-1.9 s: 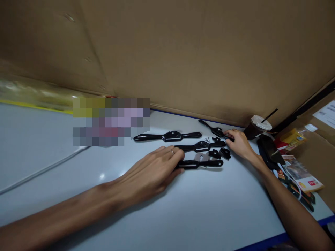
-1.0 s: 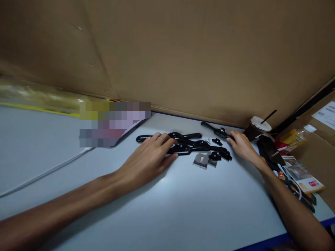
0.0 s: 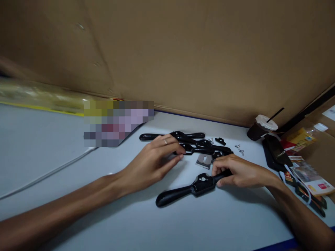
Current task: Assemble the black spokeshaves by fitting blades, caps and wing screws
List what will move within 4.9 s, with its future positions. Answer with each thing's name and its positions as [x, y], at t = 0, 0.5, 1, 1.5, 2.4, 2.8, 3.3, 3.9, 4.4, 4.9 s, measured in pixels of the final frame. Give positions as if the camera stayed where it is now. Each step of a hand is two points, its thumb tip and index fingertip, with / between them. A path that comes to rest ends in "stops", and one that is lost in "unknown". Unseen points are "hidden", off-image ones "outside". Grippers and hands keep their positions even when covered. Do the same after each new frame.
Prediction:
black spokeshave body: [203, 186] [191, 184] [189, 188] [190, 187] [191, 187] [193, 187] stops
black spokeshave cap: [203, 183] [191, 182] hidden hidden hidden hidden [194, 185] [194, 188] [195, 184] [196, 185]
silver wing screw: [203, 179] [190, 178] hidden hidden hidden [195, 186] [197, 183] [196, 181] [196, 180] [197, 184]
left hand: [182, 154]/[184, 157] [191, 186]/[190, 178] [195, 193]/[193, 187] [194, 192]/[191, 190] [195, 194]/[191, 193] [196, 194]/[191, 191] [194, 196]/[193, 189] [195, 198]/[194, 185] stops
right hand: [218, 184]/[215, 181] [197, 183]/[198, 181] [198, 185]/[193, 187] [200, 187]/[192, 190] [194, 188]/[194, 190] [193, 187]/[195, 186] [205, 190]/[197, 197] [204, 188]/[193, 190] [202, 195]/[191, 195] [203, 196]/[193, 197]

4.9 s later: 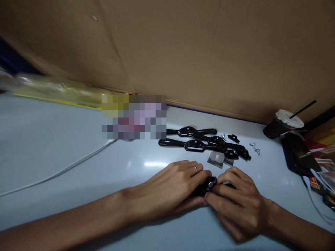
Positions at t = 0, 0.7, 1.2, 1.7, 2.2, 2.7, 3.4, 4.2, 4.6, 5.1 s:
silver wing screw: [210, 184] hidden hidden hidden hidden [205, 190] hidden hidden [208, 189] [210, 184]
left hand: [207, 196]/[206, 184] [207, 197]/[207, 184] [208, 195]/[202, 188] [208, 195]/[205, 185] [208, 195]/[202, 188] [207, 196]/[206, 185] [207, 196]/[203, 188] stops
right hand: [217, 198]/[206, 197] [219, 190]/[208, 191] [215, 191]/[205, 189] [216, 196]/[207, 199] [216, 193]/[205, 190] [214, 184]/[210, 192] [208, 183]/[214, 191] [209, 182]/[211, 190] [212, 183]/[214, 190] [209, 186]/[213, 195]

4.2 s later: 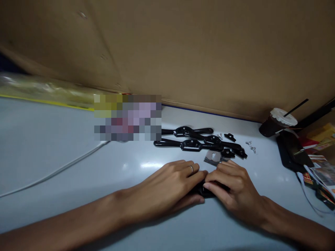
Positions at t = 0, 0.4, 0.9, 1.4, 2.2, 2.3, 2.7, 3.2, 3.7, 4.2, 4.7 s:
black spokeshave body: [203, 188] [204, 188] [203, 190] [205, 188] [205, 187] [205, 187] [206, 188] [208, 185] stops
black spokeshave cap: hidden [203, 187] [206, 185] [208, 184] [210, 181] [210, 183] [214, 178] [219, 167] [227, 153] [229, 175] [229, 175]
slotted steel blade: hidden hidden hidden hidden hidden hidden [205, 182] [213, 170] [222, 157] stops
silver wing screw: hidden [202, 188] [205, 183] [207, 178] [211, 178] [211, 180] [217, 178] hidden hidden hidden hidden
left hand: [204, 194]/[199, 188] [202, 193]/[198, 188] [208, 197]/[197, 188] [203, 195]/[199, 187] [202, 194]/[199, 186] [203, 193]/[198, 187] [202, 193]/[197, 186] [200, 191]/[191, 188] [200, 192]/[191, 189] [201, 191]/[191, 189] [201, 188]/[190, 189]
right hand: [205, 181]/[208, 189] [208, 182]/[210, 189] [205, 185]/[210, 194] [207, 181]/[208, 182] [208, 180]/[208, 182] [207, 183]/[208, 188] [207, 183]/[206, 173] [214, 162]/[220, 169] [225, 146]/[228, 154] [230, 143]/[231, 148] [210, 178]/[219, 178]

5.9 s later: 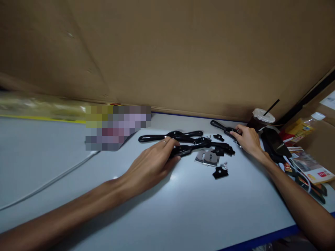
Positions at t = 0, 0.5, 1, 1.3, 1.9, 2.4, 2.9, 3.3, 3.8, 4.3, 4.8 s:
black spokeshave body: [231, 131] [215, 171] [217, 173] [215, 164] [198, 186] stops
black spokeshave body: [202, 142] [202, 142] [202, 142] [202, 142] [202, 141] [193, 141] stops
black spokeshave cap: [220, 172] hidden hidden hidden [227, 149] [223, 151] [226, 149] [225, 150] [226, 158] stops
slotted steel blade: [211, 158] [211, 158] [211, 158] [205, 156] [202, 158] stops
left hand: [176, 155]/[177, 150] [177, 151]/[179, 144] [177, 150]/[179, 145] [176, 150]/[180, 143] [192, 188]/[187, 180] [190, 189]/[184, 187] stops
right hand: [232, 132]/[234, 134] [213, 172]/[225, 168] [216, 177]/[225, 175] [214, 165]/[222, 167] [223, 142]/[223, 144] [221, 141]/[219, 141] [219, 148]/[216, 142] [216, 153]/[213, 149] [223, 145]/[220, 144] [217, 148]/[213, 144] [218, 147]/[219, 148]

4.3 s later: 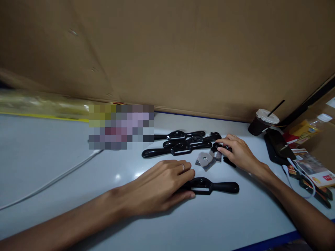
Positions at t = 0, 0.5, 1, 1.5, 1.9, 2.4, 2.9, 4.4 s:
black spokeshave cap: [217, 147] [218, 148] [207, 174] [201, 184] stops
slotted steel blade: [205, 159] [205, 159] [205, 159] [205, 159] [205, 159] [208, 160] [205, 166] [199, 176]
left hand: [192, 189]/[186, 188] [192, 188]/[186, 188] [192, 191]/[187, 186] [194, 191]/[187, 185] [194, 190]/[188, 186] [193, 191]/[188, 185] [194, 192]/[185, 184] [195, 194]/[180, 185]
right hand: [219, 148]/[215, 144] [221, 147]/[222, 149] [210, 168]/[214, 174] [204, 178]/[210, 183] [210, 160]/[213, 167] [211, 168]/[209, 159] [210, 163]/[207, 163] [204, 171]/[202, 178]

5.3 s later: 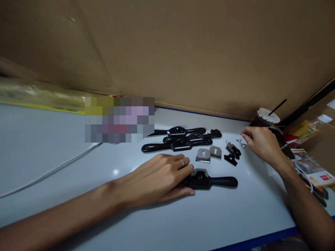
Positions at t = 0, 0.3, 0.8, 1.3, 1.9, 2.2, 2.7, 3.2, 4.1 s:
silver wing screw: [228, 143] [226, 143] [226, 144] [202, 170] [195, 172] [196, 171] [196, 173] [198, 172] [198, 171]
left hand: [192, 187]/[182, 180] [192, 188]/[183, 181] [195, 189]/[182, 181] [197, 189]/[183, 179] stops
right hand: [243, 135]/[240, 137] [226, 142]/[227, 142] [228, 145]/[223, 143] [205, 167]/[206, 172] [199, 173]/[198, 180] [200, 171]/[200, 177] [200, 172]/[197, 178] [200, 172]/[195, 176] [205, 168]/[206, 180]

